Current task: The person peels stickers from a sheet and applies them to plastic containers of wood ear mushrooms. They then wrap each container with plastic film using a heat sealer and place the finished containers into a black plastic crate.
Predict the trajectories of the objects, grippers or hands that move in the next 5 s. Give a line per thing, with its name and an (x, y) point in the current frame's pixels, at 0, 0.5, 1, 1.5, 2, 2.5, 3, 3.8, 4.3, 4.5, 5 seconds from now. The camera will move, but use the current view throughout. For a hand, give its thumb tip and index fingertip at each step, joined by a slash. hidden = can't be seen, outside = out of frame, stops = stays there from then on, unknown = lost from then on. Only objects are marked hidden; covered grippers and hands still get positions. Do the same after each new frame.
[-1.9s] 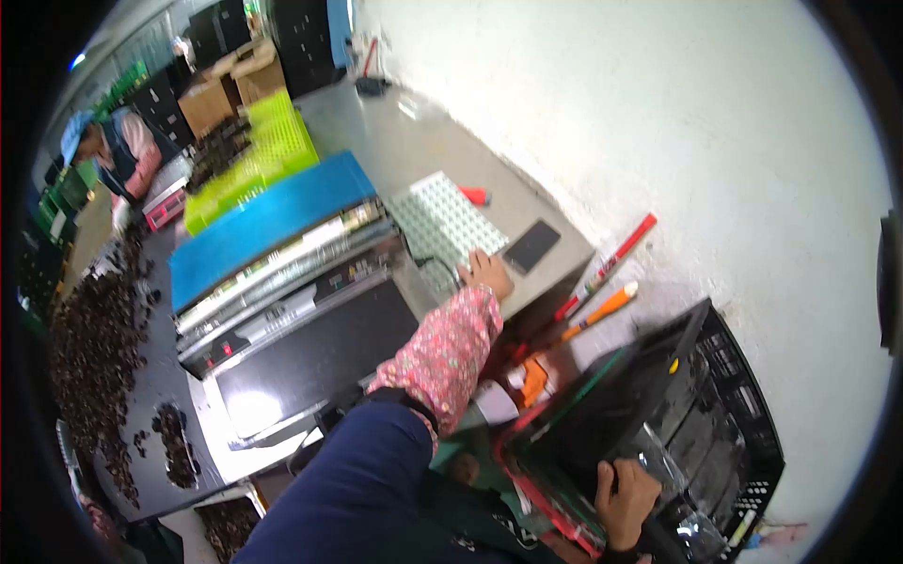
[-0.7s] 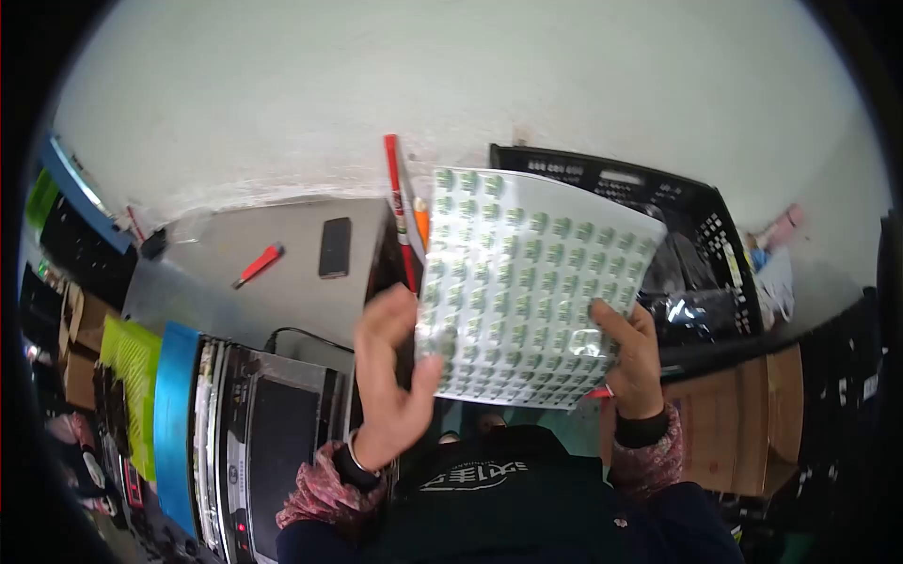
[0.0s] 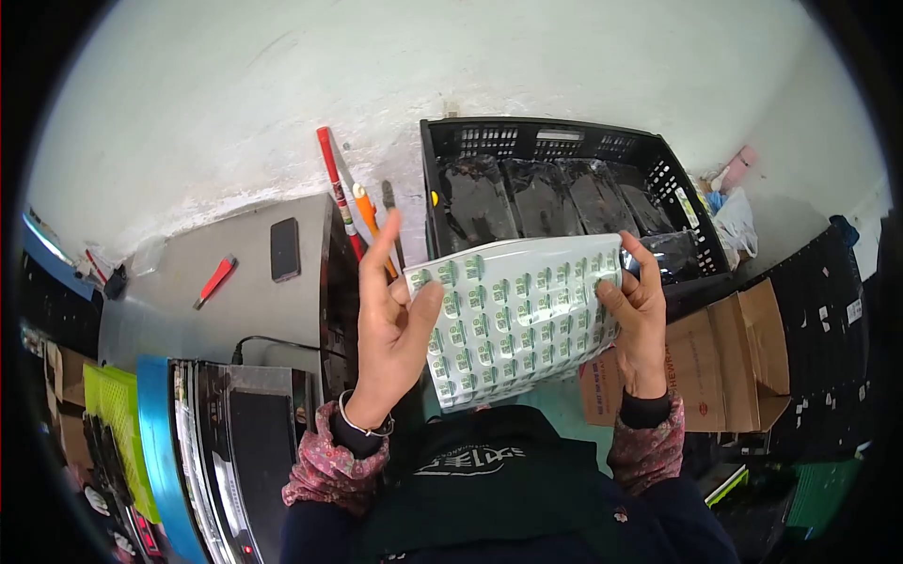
sheet of green stickers: (519, 319) (506, 350) (494, 371) (479, 366) (561, 286) (599, 224) (567, 243) (551, 252) (518, 243) (503, 240) (513, 249)
small green oval sticker: hidden hidden hidden hidden (657, 159) (637, 167) hidden hidden hidden hidden hidden
small green oval sticker: hidden hidden hidden hidden hidden hidden hidden (545, 134) (544, 146) stops
left hand: (438, 287)/(407, 221) (462, 317)/(460, 308) (468, 325)/(465, 322) (463, 314)/(466, 328) (499, 230)/(498, 227) (541, 179)/(535, 186) (517, 192)/(513, 204) (513, 216)/(505, 231) (435, 198)/(426, 185) (397, 208)/(407, 192) (431, 240)/(424, 226)
right hand: (602, 284)/(620, 240) (558, 311)/(567, 307) (537, 336)/(542, 301) (513, 333)/(507, 316) (658, 158)/(662, 168) (639, 171)/(650, 171) (599, 166)/(605, 153) (547, 134)/(548, 142) (552, 160)/(565, 147) (572, 161)/(555, 152) (560, 191)/(549, 167)

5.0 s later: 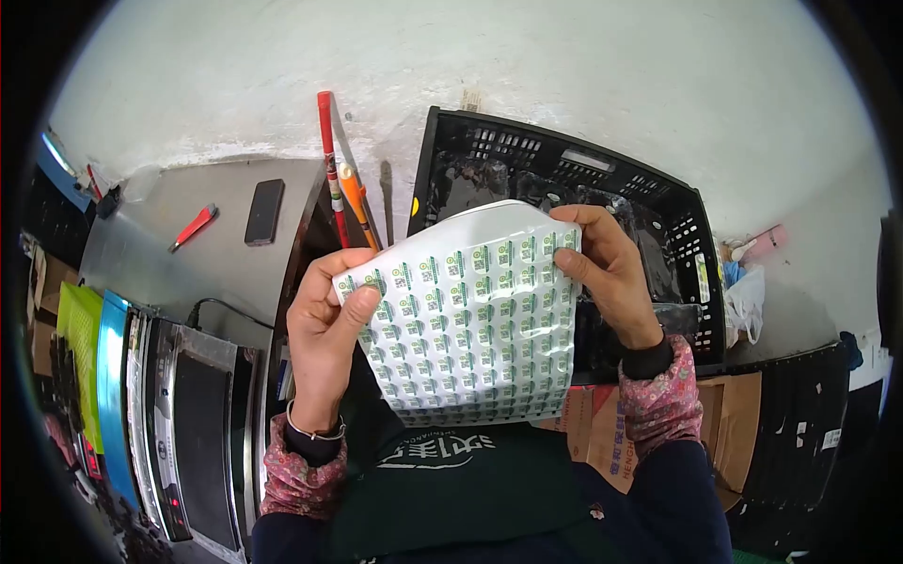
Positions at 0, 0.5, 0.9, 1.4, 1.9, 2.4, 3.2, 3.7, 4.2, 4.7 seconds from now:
sheet of green stickers: (473, 317) (451, 336) (432, 339) (405, 335) (287, 340) (282, 320) (229, 417) (281, 368) (391, 339) (267, 262)
small green oval sticker: hidden hidden hidden hidden hidden (439, 310) (446, 332) (446, 332) hidden hidden
left hand: (371, 285)/(371, 260) (330, 275)/(339, 274) (326, 276)/(330, 288) (304, 267)/(311, 281) (173, 305)/(183, 311) (165, 295)/(174, 296) (93, 335)/(80, 304) (124, 290)/(130, 256) (233, 291)/(248, 309) (161, 457)/(162, 427)
right hand: (559, 252)/(555, 215) (533, 252)/(533, 256) (538, 264)/(534, 223) (484, 291)/(489, 283) (473, 170)/(486, 177) (452, 321)/(444, 307) (652, 332)/(639, 317) (640, 331)/(633, 324) (575, 343)/(517, 267) (301, 172)/(298, 174)

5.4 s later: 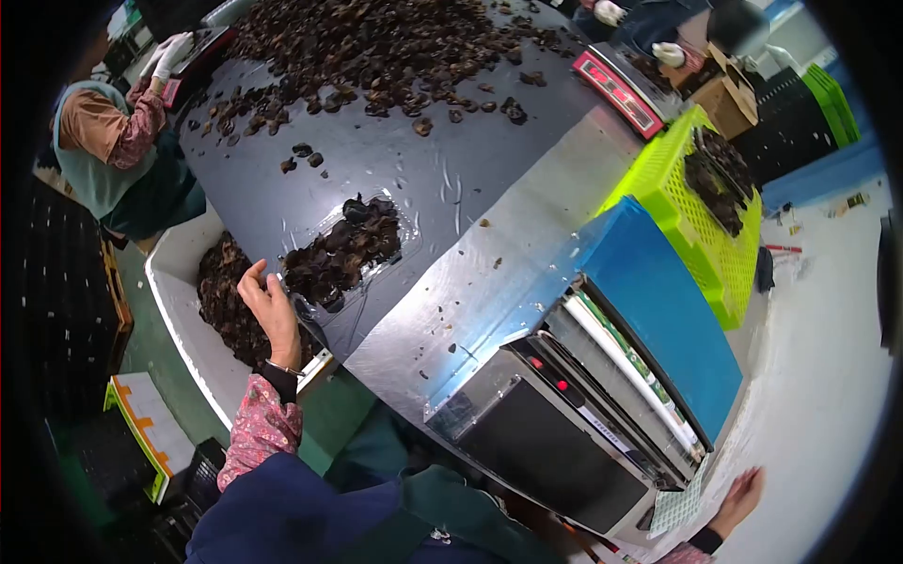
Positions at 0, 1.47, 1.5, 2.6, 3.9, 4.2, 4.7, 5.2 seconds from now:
clear tray of wood ear mushrooms: (343, 252) (694, 327) (695, 332) (697, 351) (673, 336) (684, 337) (666, 416) (587, 471)
left hand: (270, 276)/(262, 264) (654, 249)/(649, 251) (660, 256)/(654, 257) (581, 339)/(623, 343) (699, 277)/(677, 277) (696, 276)/(661, 274) (672, 351)/(640, 365) (570, 407)/(540, 435)
right hand: (753, 475)/(755, 467) (725, 383)/(725, 384) (724, 388)/(724, 389) (699, 459)/(697, 439) (730, 343)/(715, 348) (737, 362)/(716, 370) (722, 448)/(698, 457) (639, 481)/(619, 498)

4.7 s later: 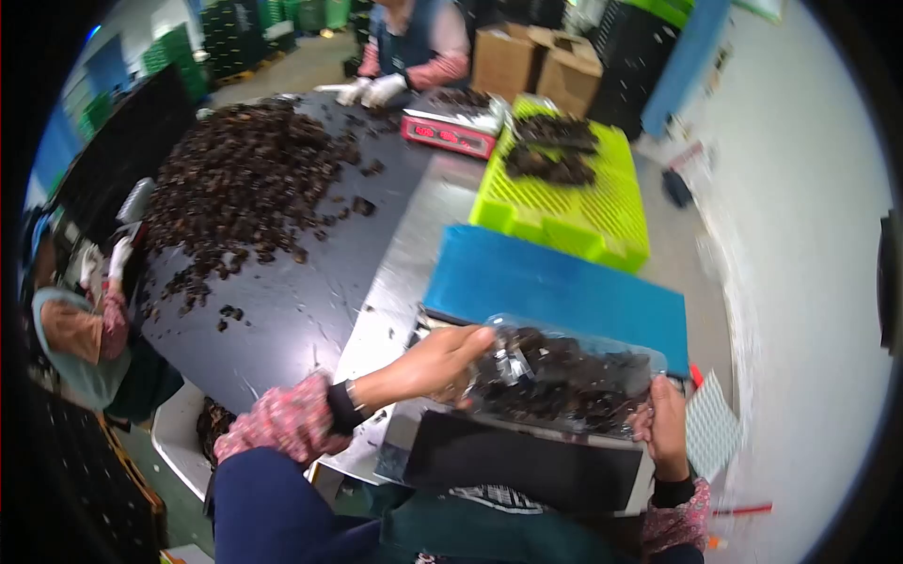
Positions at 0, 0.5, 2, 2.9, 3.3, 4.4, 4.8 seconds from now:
clear tray of wood ear mushrooms: (562, 384) (523, 465) (507, 555) outside hidden hidden hidden
clear tray of wood ear mushrooms: (549, 166) (549, 166) (549, 166) (549, 166) (549, 166) (542, 168) (549, 259)
left hand: (489, 330)/(491, 355) (458, 417)/(459, 451) (453, 483)/(464, 491) outside (578, 551)/(588, 557) (415, 190)/(430, 197) (477, 236)/(473, 236)
right hand: (662, 378)/(644, 400) (606, 452)/(596, 476) (570, 559)/(578, 549) unknown

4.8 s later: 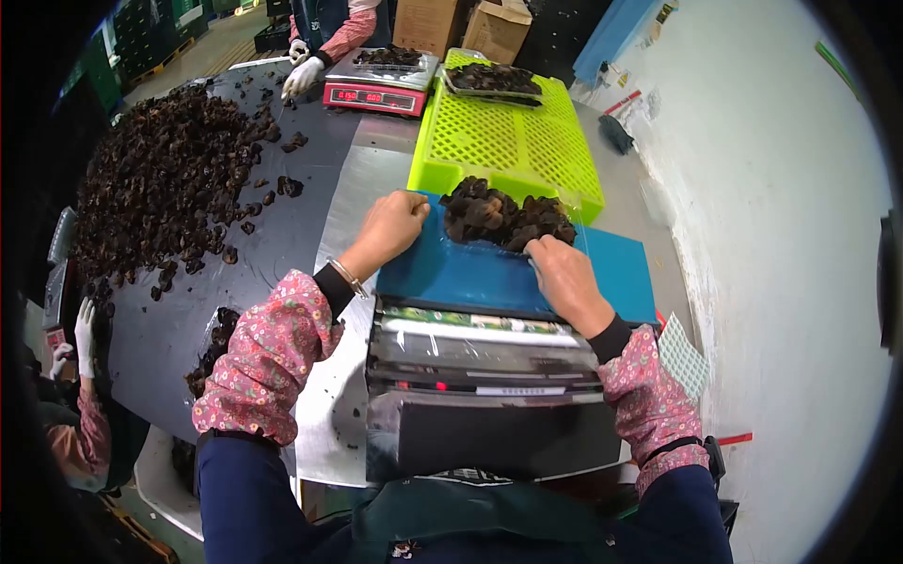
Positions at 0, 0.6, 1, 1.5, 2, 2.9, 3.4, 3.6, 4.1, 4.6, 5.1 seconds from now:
clear tray of wood ear mushrooms: (508, 221) (543, 277) (536, 273) (536, 273) (536, 273) (543, 267) (557, 314) (542, 410) (503, 452) (514, 457) (497, 500)
left hand: (426, 205)/(421, 205) (459, 273)/(470, 263) (401, 308)/(416, 297) (393, 337)/(440, 334) (374, 166)/(392, 174) (484, 202)/(468, 215) (476, 269)/(478, 298) (466, 377)/(468, 408) (435, 436)/(430, 468) (401, 438)/(405, 456) (430, 497)/(442, 490)
right hand: (540, 262)/(538, 258) (599, 348)/(596, 340) (642, 355)/(637, 341) (641, 351)/(620, 337) (725, 285)/(710, 287) (613, 241)/(604, 270) (640, 294)/(620, 310) (637, 379)/(613, 393) (583, 435)/(571, 456) (622, 435)/(623, 452) (543, 506)/(537, 502)

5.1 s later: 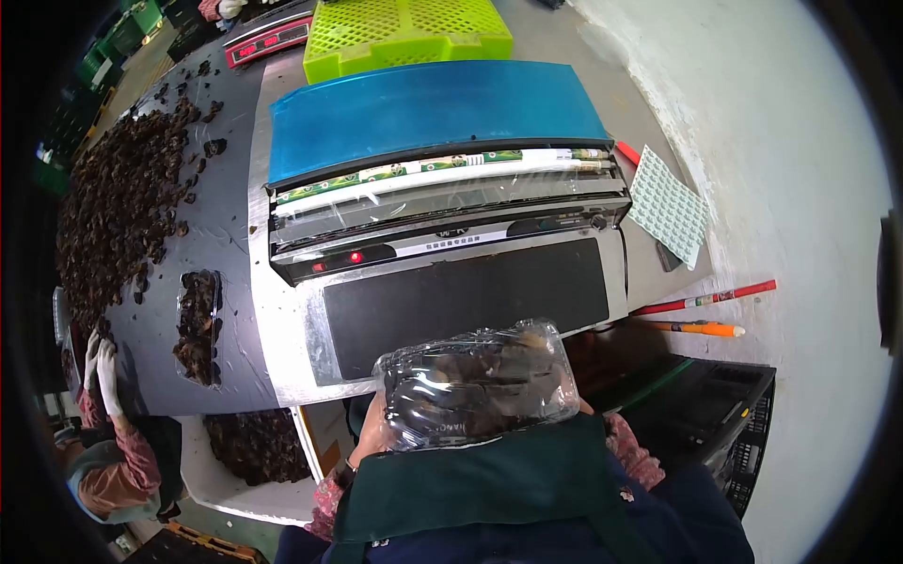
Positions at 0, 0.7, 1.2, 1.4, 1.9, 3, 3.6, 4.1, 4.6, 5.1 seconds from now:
clear tray of wood ear mushrooms: (477, 385) (482, 432) (685, 507) (735, 500) (715, 460) hidden hidden hidden hidden hidden
clear tray of wood ear mushrooms: outside outside outside outside outside outside (373, 3) (419, 103) stops
left hand: (390, 392)/(404, 382) (489, 429)/(510, 410) (713, 511)/(731, 460) (722, 510)/(725, 473) (685, 503)/(707, 494) (253, 128)/(274, 138) (313, 11)/(316, 17) (336, 124)/(331, 121) (281, 200)/(293, 178) (290, 221)/(312, 200)
right hand: (529, 385)/(523, 381) (496, 429)/(529, 428) (713, 500)/(708, 491) (763, 506)/(752, 500) (732, 470)/(726, 466) (529, 52)/(537, 61) outside (494, 73)/(501, 86) (583, 149)/(576, 142) (573, 171)/(545, 153)

